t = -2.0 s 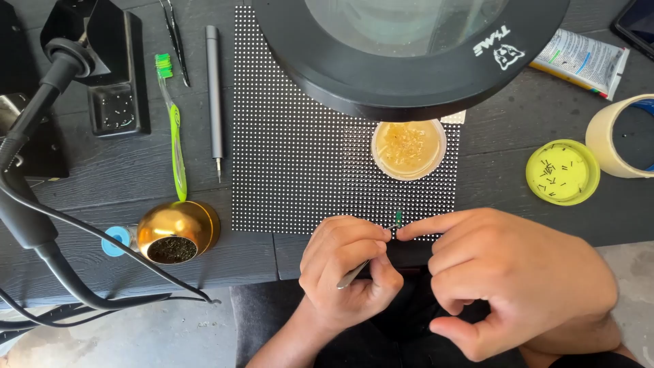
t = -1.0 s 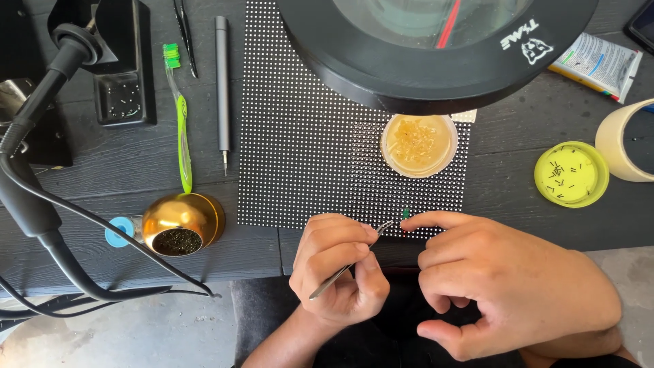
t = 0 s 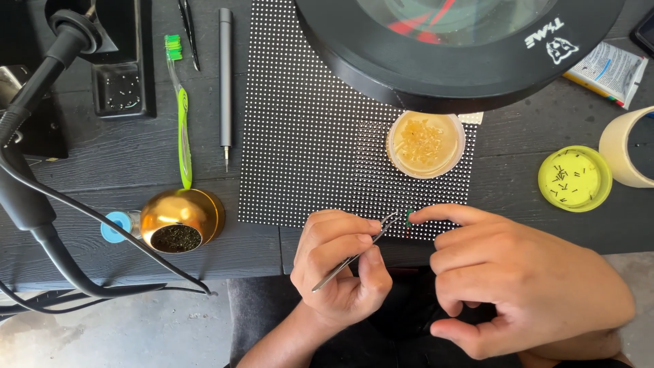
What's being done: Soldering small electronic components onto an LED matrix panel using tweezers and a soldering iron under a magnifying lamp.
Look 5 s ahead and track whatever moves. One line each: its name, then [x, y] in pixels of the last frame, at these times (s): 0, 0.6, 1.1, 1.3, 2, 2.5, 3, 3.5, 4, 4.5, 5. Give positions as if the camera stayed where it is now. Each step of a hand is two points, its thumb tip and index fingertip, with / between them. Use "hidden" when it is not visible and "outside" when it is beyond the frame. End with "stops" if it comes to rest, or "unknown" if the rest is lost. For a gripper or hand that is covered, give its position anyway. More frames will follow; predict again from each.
silver curved tweezers: [356, 252] [354, 254] [356, 252] [356, 252] [355, 253] [358, 253] [370, 248] [389, 271] [397, 256] [400, 249] [397, 248]
left hand: [366, 243]/[364, 243] [365, 244]/[362, 244] [368, 242]/[365, 241] [369, 243]/[365, 241] [367, 243]/[364, 242] [371, 241]/[368, 240] [385, 237]/[379, 233] [405, 249]/[414, 244] [406, 242]/[419, 236] [404, 236]/[417, 236] [403, 236]/[415, 236]
right hand: [427, 325]/[466, 315] [413, 323]/[453, 313] [443, 320]/[483, 316] [424, 320]/[463, 315] [418, 329]/[453, 320] outside outside/[609, 209] [608, 145]/[525, 220] [580, 154]/[522, 226] [568, 163]/[524, 228] [571, 165]/[519, 230]

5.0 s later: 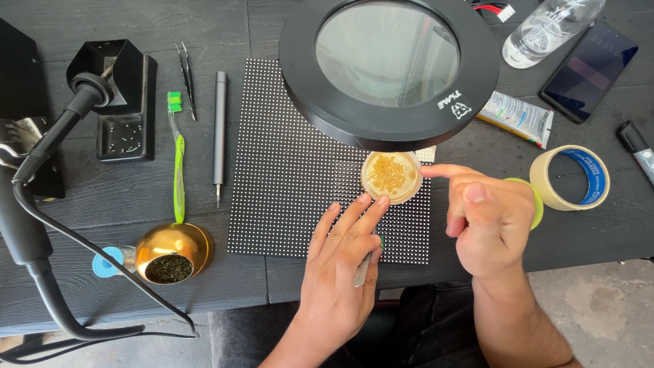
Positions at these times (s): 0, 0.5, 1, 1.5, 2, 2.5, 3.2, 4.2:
silver curved tweezers: [367, 258] [367, 257] [369, 257] [370, 257] [369, 254] [370, 255] [342, 218] [303, 204]
round tub of amber flux: [391, 176] [393, 176] [391, 175] [390, 175] [393, 176] [389, 179] [393, 211] [412, 172]
left hand: [371, 248]/[379, 246] [371, 248]/[379, 246] [373, 248]/[378, 246] [374, 248]/[379, 246] [375, 249]/[381, 247] [378, 253]/[381, 250] [344, 271]/[339, 257] [55, 126]/[73, 124]
right hand: [479, 183]/[458, 237] [470, 184]/[453, 234] [463, 179]/[449, 228] [474, 179]/[456, 232] [474, 175]/[460, 230] [486, 177]/[453, 215] [471, 235]/[446, 218] [424, 228]/[466, 209]

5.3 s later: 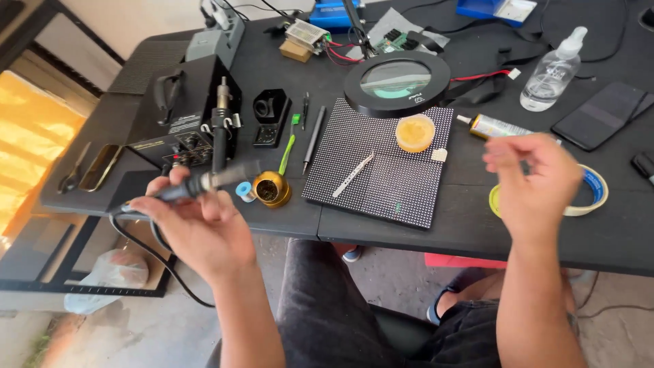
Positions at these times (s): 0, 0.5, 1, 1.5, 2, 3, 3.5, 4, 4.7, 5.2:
black soldering iron: [190, 188] [214, 188] [128, 237] [119, 238] [217, 190] [337, 184] [333, 185] [332, 185] [333, 182] [336, 181]
blue solder wire spool: [246, 191] [246, 191] [246, 191] [239, 189] [366, 182] [453, 179] [448, 180] [437, 190] [432, 198] [435, 199]
left hand: [137, 207]/[165, 187] [179, 215]/[181, 195] [94, 263]/[87, 249] [76, 268]/[74, 255] [164, 194]/[173, 187] [317, 169]/[319, 167] [313, 170]/[316, 167] [316, 168]/[319, 163] [317, 165]/[321, 163] [327, 162]/[327, 161]
right hand: [500, 140]/[496, 145] [445, 171]/[435, 182] [219, 208]/[220, 182] [212, 198]/[217, 189] [320, 181]/[328, 165] [430, 145]/[423, 154] [423, 148]/[417, 142] [415, 153]/[410, 148] [413, 157]/[407, 154] [416, 157]/[412, 151]

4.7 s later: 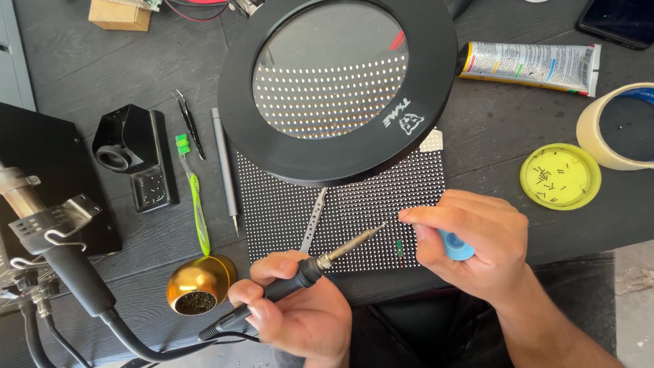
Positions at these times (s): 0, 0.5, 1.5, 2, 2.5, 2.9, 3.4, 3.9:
black soldering iron: [292, 282] [298, 278] [304, 277] stops
blue solder wire spool: [457, 243] [467, 246] stops
left hand: [253, 305]/[259, 292] [268, 290]/[268, 286] [273, 287]/[277, 282] stops

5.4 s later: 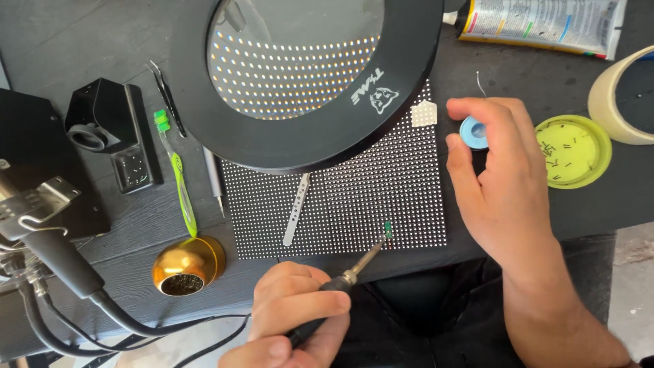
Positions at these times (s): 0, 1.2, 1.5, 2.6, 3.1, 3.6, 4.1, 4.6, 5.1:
black soldering iron: [325, 303] [368, 287] [369, 286] [365, 288] [369, 285] [369, 285] [346, 284] [357, 289] [359, 288]
left hand: [347, 294]/[275, 347] [375, 278]/[385, 292] [375, 276]/[387, 290] [377, 278]/[379, 293] [379, 276]/[386, 288] [383, 280]/[386, 289] [355, 287]/[361, 294] [363, 276]/[376, 294] [359, 271]/[376, 293]
right hand: [460, 136]/[451, 110] [413, 151]/[396, 161] [412, 153]/[396, 163] [413, 153]/[395, 166] stops

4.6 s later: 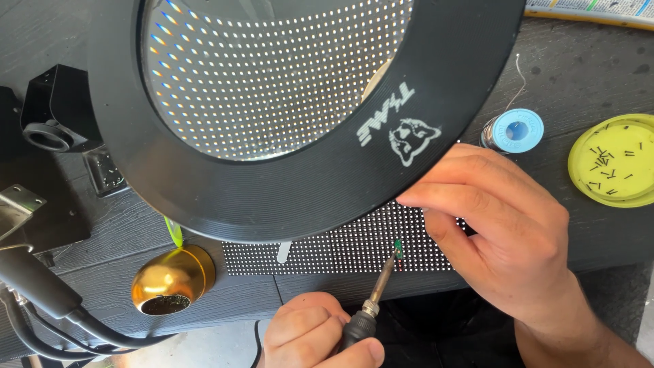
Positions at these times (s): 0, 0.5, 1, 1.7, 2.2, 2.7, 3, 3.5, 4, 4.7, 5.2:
silver curved tweezers: [284, 250] [284, 250] [284, 250] [284, 250] [284, 250] [284, 250] [284, 250] [284, 250] [284, 250] [258, 244] hidden
black soldering iron: [355, 334] [357, 332] [359, 331] [357, 332] [360, 331] [357, 331] [334, 335] [258, 337] [372, 325] outside [542, 230]
left hand: [362, 315]/[377, 344] [357, 309]/[377, 342] [361, 314]/[380, 344] [365, 319]/[377, 342] [365, 319]/[378, 343] [364, 320]/[377, 342] [348, 336]/[340, 353] outside outside [266, 268]/[261, 266] [338, 216]/[336, 197]
right hand: [431, 181]/[405, 199] [429, 182]/[403, 199] [428, 182]/[403, 199] [428, 182]/[403, 199] [428, 182]/[403, 199] [431, 181]/[405, 199] [502, 176]/[491, 161] [473, 185]/[499, 138] [365, 345]/[349, 331] [588, 297]/[595, 253] [480, 263]/[477, 227]

